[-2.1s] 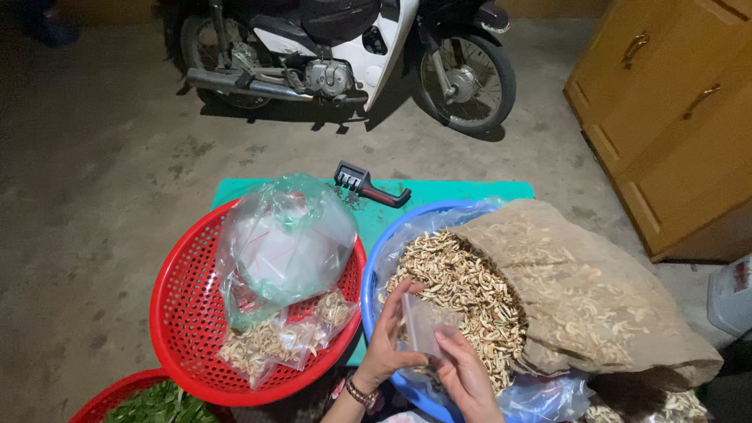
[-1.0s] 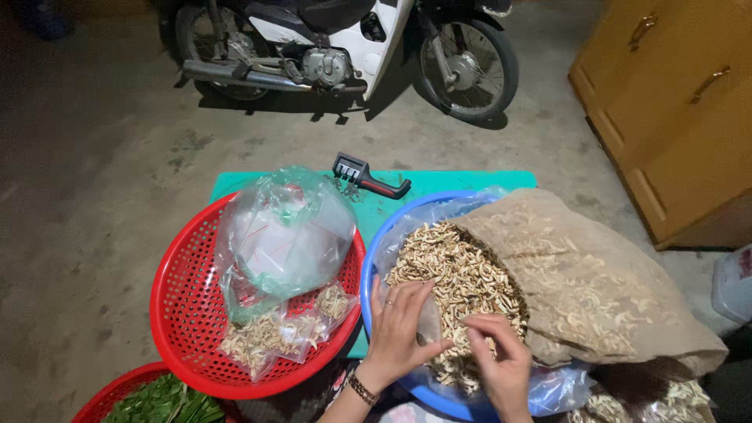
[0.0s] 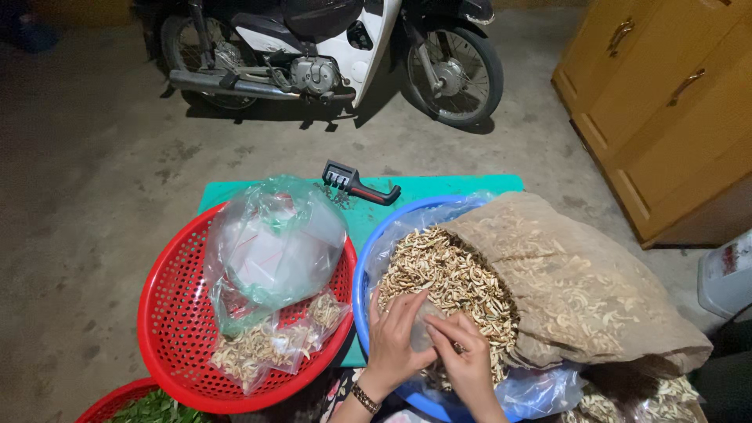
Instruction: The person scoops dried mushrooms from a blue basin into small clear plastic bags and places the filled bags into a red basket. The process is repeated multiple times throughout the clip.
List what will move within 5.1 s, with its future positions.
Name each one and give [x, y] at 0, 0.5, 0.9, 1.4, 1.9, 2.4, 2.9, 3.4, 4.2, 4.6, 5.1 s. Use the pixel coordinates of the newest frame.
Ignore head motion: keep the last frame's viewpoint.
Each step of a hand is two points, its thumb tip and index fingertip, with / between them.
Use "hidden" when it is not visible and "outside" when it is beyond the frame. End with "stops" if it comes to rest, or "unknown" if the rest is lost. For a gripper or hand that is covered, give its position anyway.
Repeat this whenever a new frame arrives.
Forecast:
small clear plastic bag: [423, 325] [396, 306] [407, 303] [433, 308] [435, 311] [437, 304] [416, 303] [427, 309] [438, 310] stops
left hand: [438, 344]/[425, 290] [415, 324]/[393, 273] [418, 323]/[404, 272] [438, 326]/[442, 279] [446, 330]/[436, 276] [454, 321]/[437, 268] [438, 314]/[418, 269] [445, 323]/[421, 276] [453, 330]/[438, 278] [447, 328]/[429, 273] [448, 330]/[432, 278]
right hand: [431, 333]/[426, 318] [424, 311]/[427, 266] [450, 307]/[447, 292] [466, 325]/[459, 313] [455, 310]/[448, 295] [456, 299]/[455, 274] [446, 341]/[445, 300] [459, 307]/[462, 285] [454, 308]/[459, 284] [454, 319]/[456, 287] [445, 318]/[439, 317]

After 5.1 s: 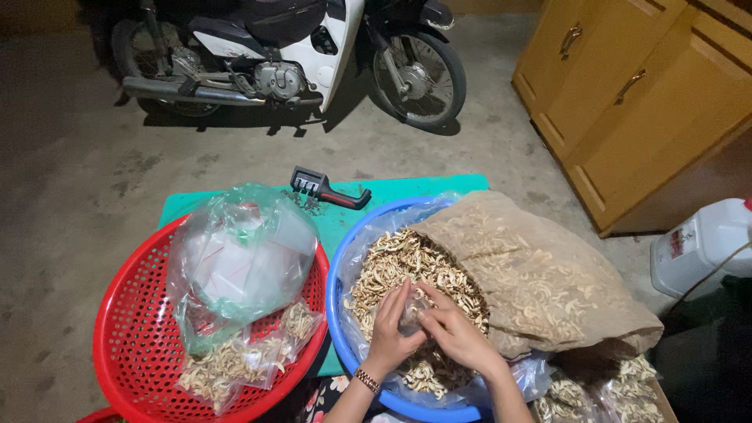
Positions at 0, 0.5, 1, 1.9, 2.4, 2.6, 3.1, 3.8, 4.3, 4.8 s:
small clear plastic bag: [412, 313] [406, 312] [405, 315] [414, 312] [413, 305] [413, 308] [417, 300] [407, 309] [404, 306] [396, 304]
left hand: [426, 329]/[407, 279] [419, 334]/[402, 287] [433, 329]/[394, 277] [427, 327]/[412, 274] [427, 320]/[411, 275] [424, 317]/[410, 278] [424, 321]/[383, 271] [405, 314]/[407, 301] [395, 310]/[402, 301] [392, 310]/[393, 296]
right hand: [422, 317]/[416, 317] [424, 316]/[418, 313] [429, 325]/[427, 307] [432, 316]/[427, 295] [423, 321]/[419, 305] [414, 323]/[409, 316] [444, 302]/[434, 300] [438, 309]/[424, 304] [449, 301]/[430, 292] [442, 313]/[433, 305]

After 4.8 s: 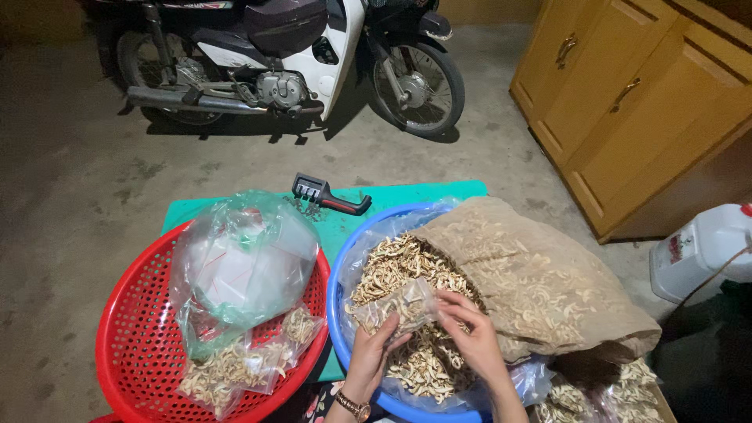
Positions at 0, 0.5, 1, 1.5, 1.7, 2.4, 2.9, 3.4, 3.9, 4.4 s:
small clear plastic bag: [397, 309] [403, 312] [406, 318] [406, 319] [408, 321] [404, 322] [397, 317] [378, 313] [270, 352] [280, 351]
left hand: [392, 315]/[394, 301] [397, 318]/[401, 304] [402, 324]/[406, 310] [399, 325]/[405, 311] [400, 327]/[409, 316] [392, 321]/[404, 312] [358, 310]/[392, 305] [361, 331]/[363, 318] [261, 357]/[255, 347] [253, 328]/[236, 317]
right hand: [443, 317]/[434, 310] [443, 318]/[432, 304] [438, 320]/[426, 308] [446, 324]/[430, 310] [445, 326]/[431, 311] [436, 331]/[426, 316] [432, 319]/[424, 311] [412, 314]/[418, 297] [427, 306]/[424, 298] [413, 321]/[420, 289]

